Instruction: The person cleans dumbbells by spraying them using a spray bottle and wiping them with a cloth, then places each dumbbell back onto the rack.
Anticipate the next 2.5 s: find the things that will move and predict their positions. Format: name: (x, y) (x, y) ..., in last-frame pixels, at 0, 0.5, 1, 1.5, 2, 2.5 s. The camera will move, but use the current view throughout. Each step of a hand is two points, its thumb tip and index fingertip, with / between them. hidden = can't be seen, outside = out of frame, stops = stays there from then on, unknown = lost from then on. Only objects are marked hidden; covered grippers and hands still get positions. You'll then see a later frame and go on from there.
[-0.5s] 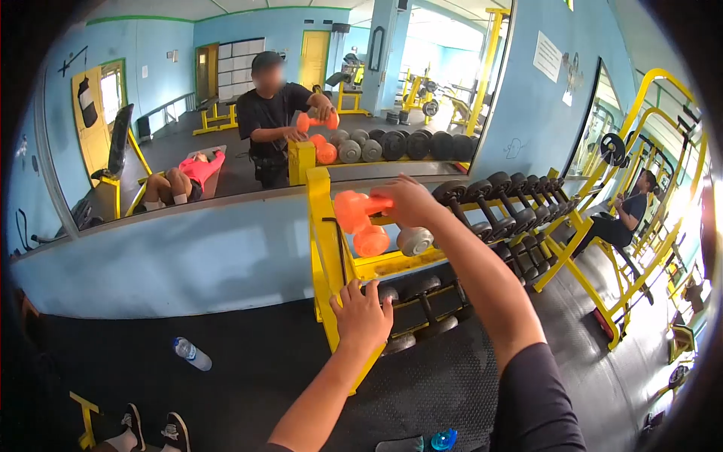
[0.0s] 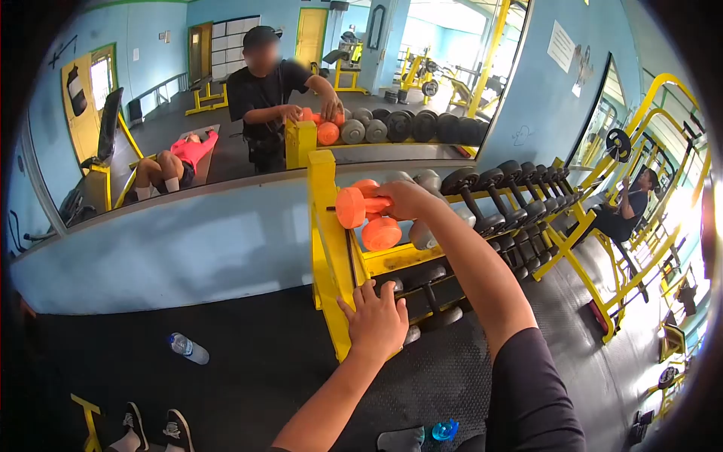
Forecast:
orange dumbbell: (366, 206) (367, 207) (365, 210) (391, 259) hidden hidden
blue spray bottle: (445, 429) (445, 429) (445, 429) (445, 429) (445, 429) (399, 448)
left hand: (401, 304)/(387, 286) (401, 304)/(387, 287) (399, 303)/(389, 286) (407, 306)/(402, 289) (437, 448)/(432, 430) (403, 446)/(397, 445)
right hand: (383, 215)/(374, 200) (385, 216)/(373, 201) (398, 216)/(381, 209) (467, 397)/(466, 382) (458, 438)/(453, 415) (420, 441)/(415, 428)

